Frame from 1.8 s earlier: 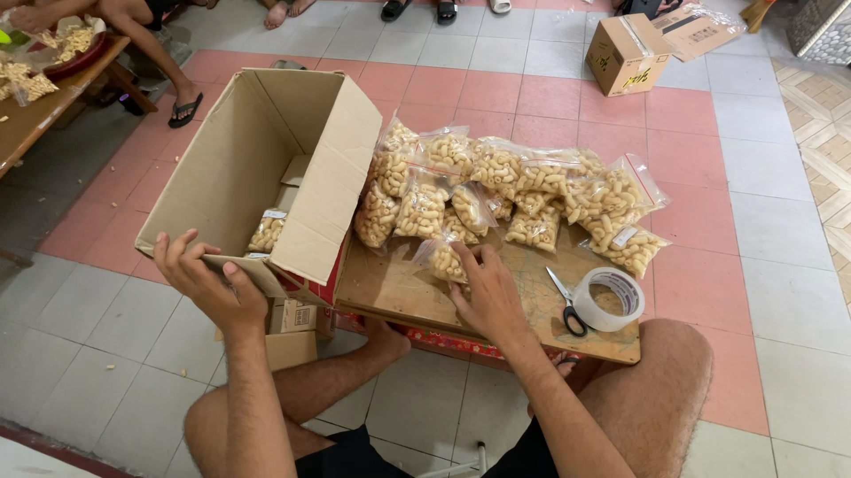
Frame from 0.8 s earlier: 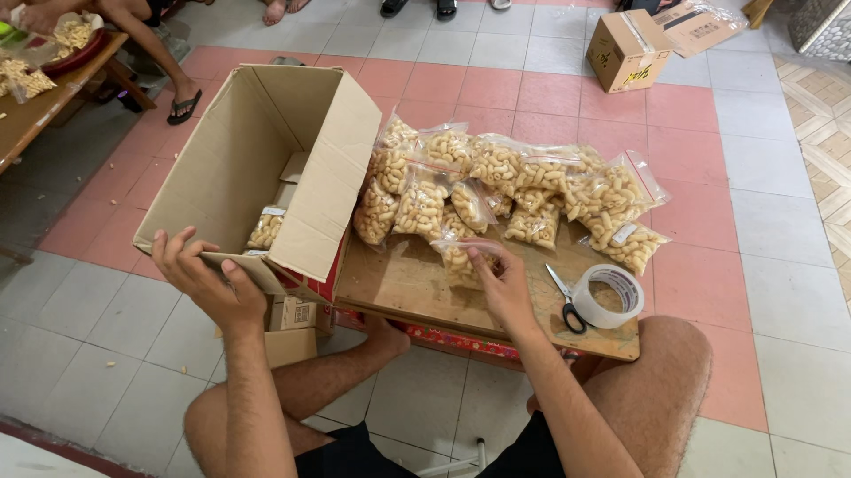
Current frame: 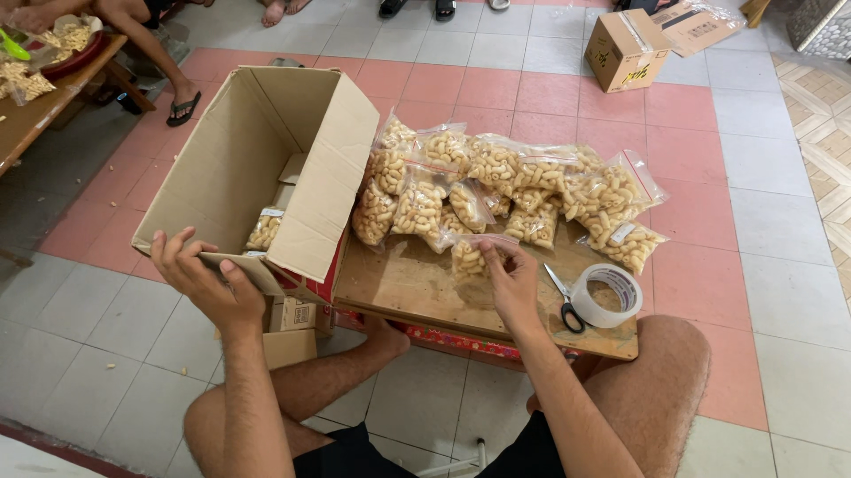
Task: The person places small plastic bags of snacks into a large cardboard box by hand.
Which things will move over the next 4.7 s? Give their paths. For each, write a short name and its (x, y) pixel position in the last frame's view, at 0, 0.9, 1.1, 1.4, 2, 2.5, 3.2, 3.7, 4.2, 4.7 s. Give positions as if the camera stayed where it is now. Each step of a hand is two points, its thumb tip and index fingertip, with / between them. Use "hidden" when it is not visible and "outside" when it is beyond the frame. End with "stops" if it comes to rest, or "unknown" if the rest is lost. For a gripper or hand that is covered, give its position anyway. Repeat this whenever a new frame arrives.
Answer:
small clear zip bag of snacks: (473, 259) (485, 252) (486, 252) (484, 255) (494, 259) (498, 245) (500, 257) (510, 262) (515, 263) (512, 253)
left hand: (227, 261)/(212, 252) (217, 255)/(215, 236) (243, 267)/(240, 251) (451, 273)/(444, 248) (496, 254)/(492, 252) (504, 245)/(495, 226) (489, 249)/(487, 247) (500, 249)/(501, 255) (513, 259)/(510, 248) (507, 253)/(491, 253)
right hand: (484, 240)/(471, 246) (508, 233)/(485, 240) (510, 232)/(487, 239) (510, 232)/(489, 240) (508, 251)/(498, 234) (514, 244)/(508, 235) (512, 258)/(513, 243) (531, 256)/(528, 256) (541, 254)/(536, 262) (517, 266)/(533, 257)

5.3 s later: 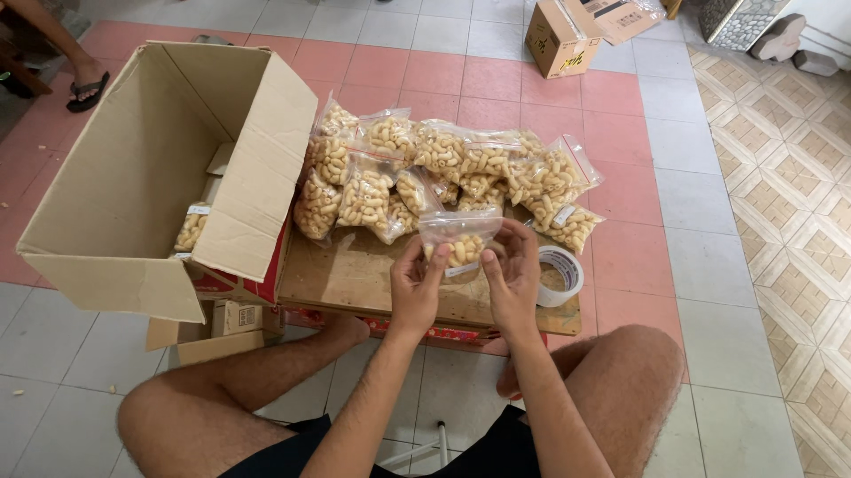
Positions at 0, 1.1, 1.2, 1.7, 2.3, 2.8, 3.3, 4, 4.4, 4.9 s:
small clear zip bag of snacks: (459, 244) (452, 257) (452, 257) (456, 258) (450, 259) (444, 262) (437, 262) (452, 256) (444, 256) (436, 268)
left hand: (448, 244)/(453, 241) (440, 247)/(438, 243) (440, 245)/(435, 245) (441, 245)/(439, 247) (432, 242)/(435, 247) (415, 235)/(403, 223) (416, 238)/(395, 222) (431, 258)/(417, 232) (438, 265)/(410, 223) (429, 305)/(418, 246)
right hand: (488, 246)/(500, 224) (463, 260)/(482, 248) (464, 260)/(485, 244) (480, 252)/(488, 236) (479, 255)/(456, 255) (424, 293)/(448, 238) (419, 295)/(441, 238) (433, 279)/(459, 238) (431, 277)/(452, 238) (427, 279)/(448, 243)

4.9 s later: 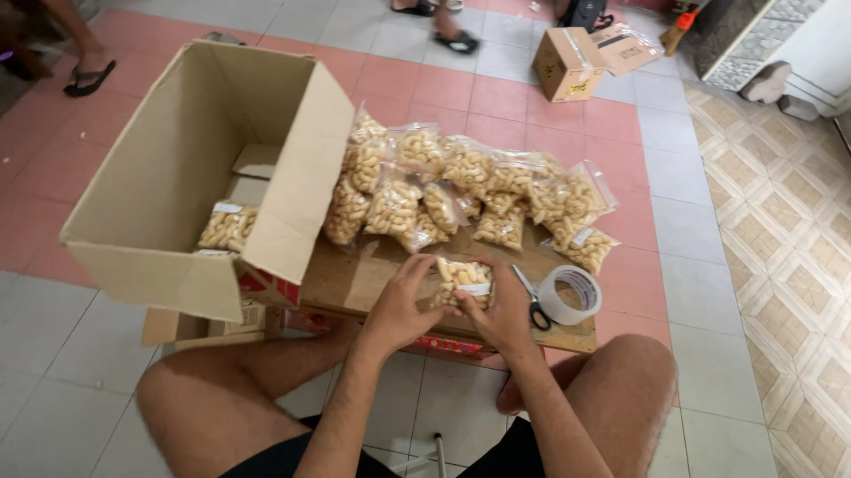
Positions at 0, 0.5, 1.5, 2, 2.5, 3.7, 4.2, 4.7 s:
small clear zip bag of snacks: (464, 280) (445, 270) (383, 244) (324, 139) (219, 85) (233, 163) (234, 172) (238, 179)
left hand: (457, 316)/(449, 258) (434, 295)/(425, 250) (324, 278)/(308, 246) (185, 249)/(191, 237) (190, 255)/(196, 258) (180, 257)/(188, 272) stops
right hand: (454, 291)/(474, 257) (444, 286)/(467, 245) (391, 272)/(386, 212) (336, 157)/(328, 118) (221, 90)/(224, 68) (229, 166)/(247, 147) (230, 173)/(242, 156) (233, 177)/(246, 160)

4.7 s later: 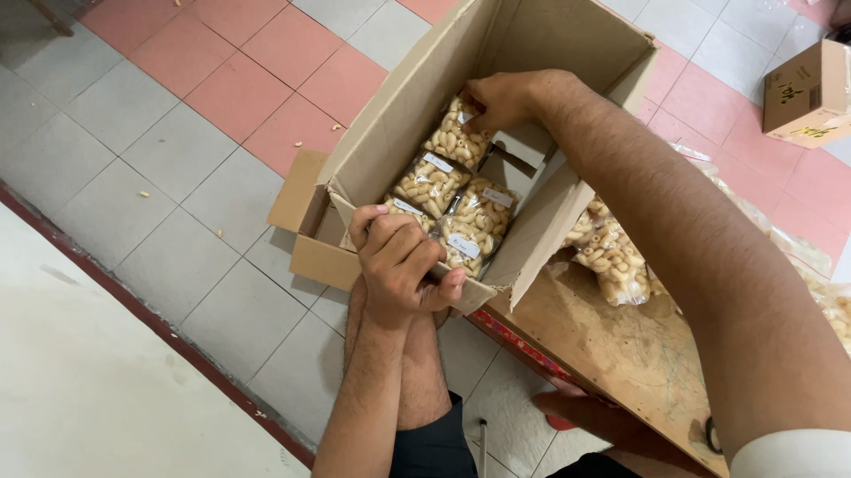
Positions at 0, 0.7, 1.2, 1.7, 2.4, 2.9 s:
large open cardboard box: (485, 146) (483, 148) (480, 148) (479, 149) (498, 149) (518, 140)
left hand: (459, 271)/(434, 265) (458, 271)/(434, 264) (459, 272)/(434, 264) (458, 268)/(435, 263) (467, 255)/(434, 238) (459, 239)/(427, 226)
right hand: (463, 133)/(479, 116) (463, 137)/(483, 123) (466, 134)/(475, 115) (479, 120)/(469, 102) (497, 214)/(481, 186) (505, 306)/(520, 253)

